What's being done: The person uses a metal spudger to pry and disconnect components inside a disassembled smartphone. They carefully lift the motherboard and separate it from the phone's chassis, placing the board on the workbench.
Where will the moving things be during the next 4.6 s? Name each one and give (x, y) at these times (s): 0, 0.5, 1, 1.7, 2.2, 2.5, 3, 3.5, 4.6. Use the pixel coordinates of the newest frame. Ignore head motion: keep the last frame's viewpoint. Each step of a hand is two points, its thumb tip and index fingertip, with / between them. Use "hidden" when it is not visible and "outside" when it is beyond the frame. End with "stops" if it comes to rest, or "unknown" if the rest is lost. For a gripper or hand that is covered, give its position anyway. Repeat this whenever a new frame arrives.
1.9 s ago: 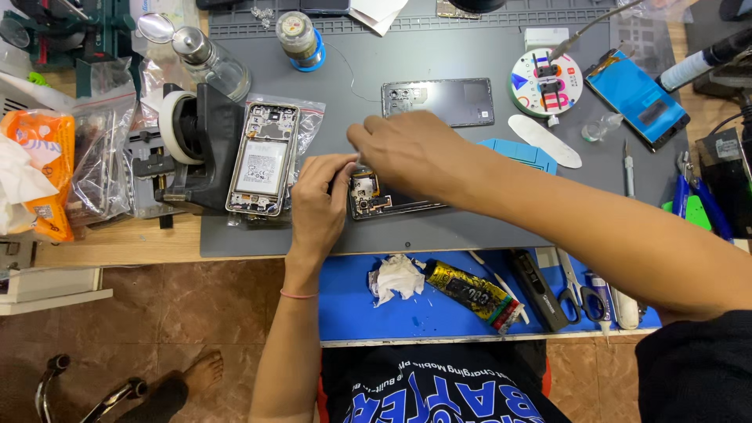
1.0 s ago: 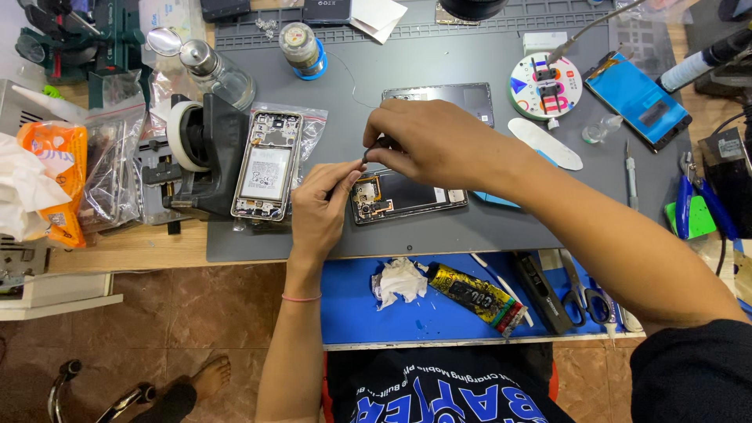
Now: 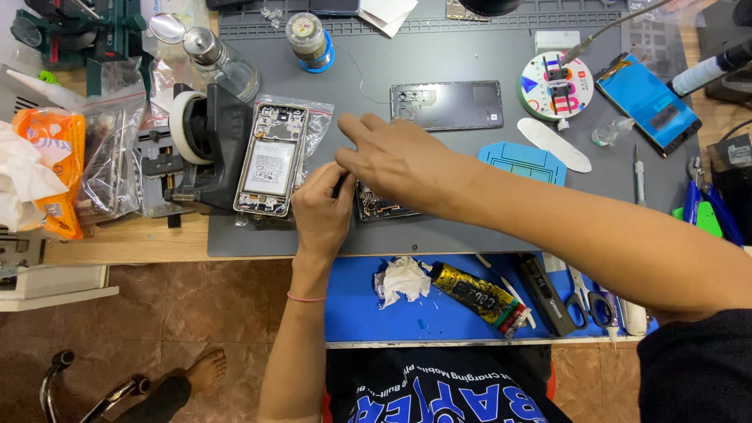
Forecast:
left hand: (352, 171)/(355, 170) (353, 167)/(358, 164) (355, 166)/(363, 157) (363, 170)/(362, 168) (359, 166)/(364, 161) (358, 166)/(365, 159) (361, 170)/(366, 164) (363, 171)/(370, 163) (358, 169)/(363, 163)
right hand: (355, 168)/(356, 156) (361, 160)/(361, 142) (375, 165)/(360, 137) (398, 163)/(400, 154) (398, 159)/(398, 153) (397, 162)/(398, 152) (377, 174)/(383, 146) (395, 159)/(401, 149) (385, 214)/(398, 200)

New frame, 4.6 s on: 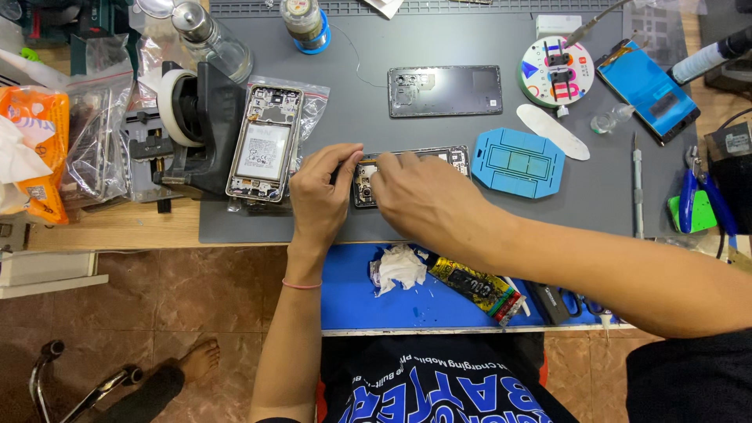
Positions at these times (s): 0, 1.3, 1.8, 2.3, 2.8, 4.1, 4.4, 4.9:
left hand: (357, 151)/(363, 146) (362, 190)/(371, 179) (355, 177)/(354, 172) (356, 180)/(358, 176) (356, 179)/(357, 176) (356, 186)/(358, 176) (355, 183)/(356, 175) (349, 178)/(354, 172)
right hand: (385, 198)/(398, 184) (384, 177)/(393, 165) (386, 190)/(392, 183) (379, 190)/(391, 184) (359, 209)/(366, 189) (381, 172)/(387, 160) (376, 166)/(380, 156) (374, 172)/(376, 163)

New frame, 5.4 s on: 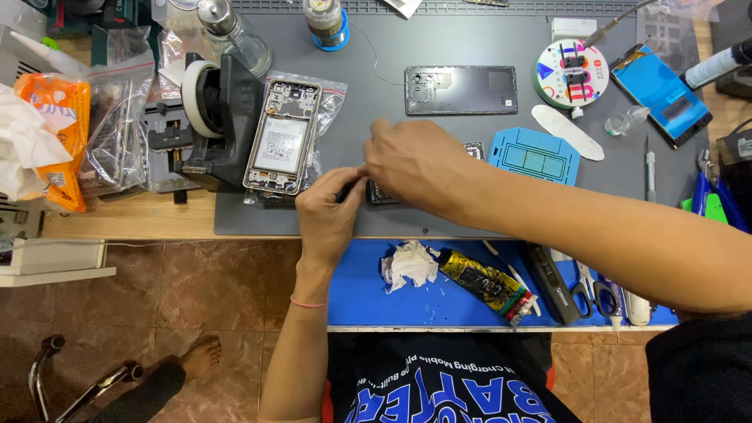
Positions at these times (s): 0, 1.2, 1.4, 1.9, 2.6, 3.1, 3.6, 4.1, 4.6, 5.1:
thin metal tool with dark grey handle: hidden hidden hidden hidden (394, 152) (486, 149) (531, 149) (532, 149) (524, 153) (520, 154)
left hand: (365, 176)/(370, 173) (365, 171)/(371, 165) (367, 172)/(372, 166) (367, 169)/(372, 165) (369, 173)/(374, 167) (403, 120)/(402, 119) (461, 90)/(460, 88) (407, 131)/(415, 120) (371, 180)/(394, 158) (371, 179)/(393, 162)
right hand: (390, 163)/(392, 155) (387, 168)/(394, 154) (388, 165)/(394, 154) (389, 166)/(384, 149) (400, 158)/(400, 149) (487, 157)/(486, 138) (534, 152)/(535, 136) (539, 151)/(537, 139) (528, 153)/(529, 141) (524, 155)/(523, 142)

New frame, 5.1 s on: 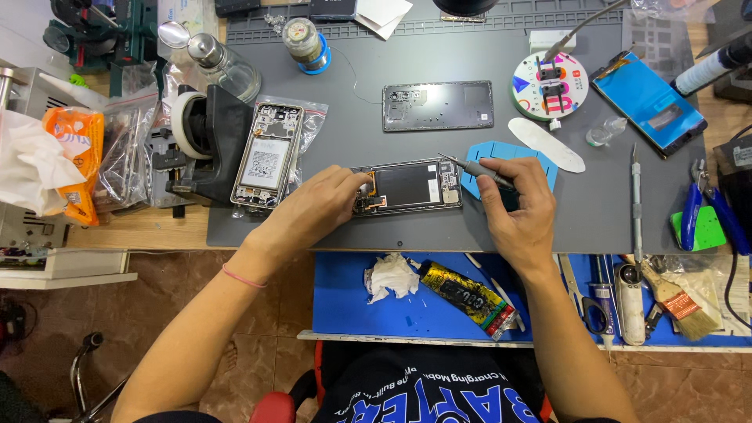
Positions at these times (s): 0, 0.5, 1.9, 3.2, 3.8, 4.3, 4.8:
thin metal tool with dark grey handle: (479, 172) (410, 177) hidden hidden hidden hidden (359, 169)
left hand: (347, 195)/(367, 179) (329, 199)/(334, 154) (335, 196)/(320, 158) (341, 181)/(347, 178) (335, 182)/(341, 188) (315, 183)/(325, 162) (339, 195)/(331, 169)
right hand: (482, 172)/(483, 160) (396, 178)/(401, 168) (339, 161)/(319, 151) (353, 189)/(356, 179) (345, 205)/(338, 169) (344, 185)/(338, 168) (353, 181)/(359, 167)

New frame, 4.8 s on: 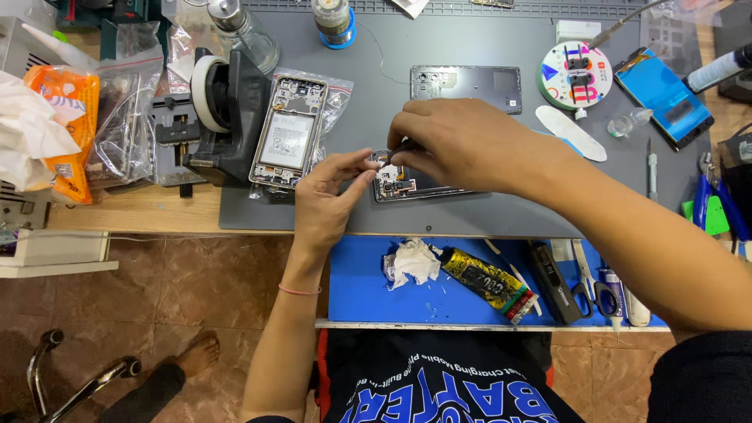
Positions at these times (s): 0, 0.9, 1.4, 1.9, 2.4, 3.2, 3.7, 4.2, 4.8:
thin metal tool with dark grey handle: (404, 147) hidden hidden hidden hidden (470, 151) (581, 173) (557, 185) (480, 189)
left hand: (377, 175)/(371, 146) (372, 192)/(377, 182) (364, 195)/(356, 153) (368, 192)/(352, 153) (368, 192)/(353, 150) (401, 165)/(387, 127) (464, 86)/(473, 73) (410, 134)/(408, 97) (395, 180)/(402, 147)
right hand: (398, 159)/(403, 145) (390, 193)/(383, 182) (380, 191)/(370, 174) (380, 201)/(372, 164) (391, 195)/(397, 172) (459, 157)/(459, 144) (578, 174)/(586, 164) (554, 189)/(558, 173) (483, 195)/(471, 181)

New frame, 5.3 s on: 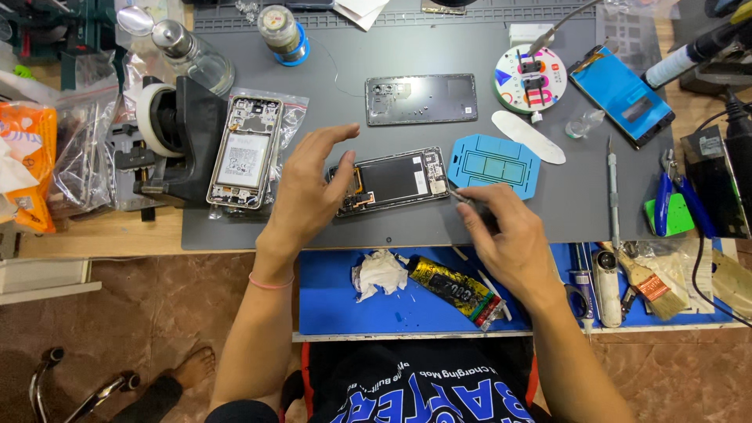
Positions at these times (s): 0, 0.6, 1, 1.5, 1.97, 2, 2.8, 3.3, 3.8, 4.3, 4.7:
thin metal tool with dark grey handle: (471, 204) hidden hidden hidden hidden hidden (379, 198) (358, 193) stops
left hand: (351, 153)/(359, 129) (354, 223)/(335, 162) (352, 218)/(334, 162) (354, 218)/(332, 163) (354, 218)/(332, 164) (354, 218)/(332, 164) (345, 223)/(330, 164) (334, 216)/(333, 174) (329, 214)/(334, 177) stops
right hand: (462, 205)/(459, 196) (384, 208)/(381, 206) (379, 208)/(378, 208) (380, 211)/(373, 209) (380, 210)/(378, 210) (380, 210)/(379, 210) (374, 202)/(367, 185) (364, 188)/(361, 185) stops

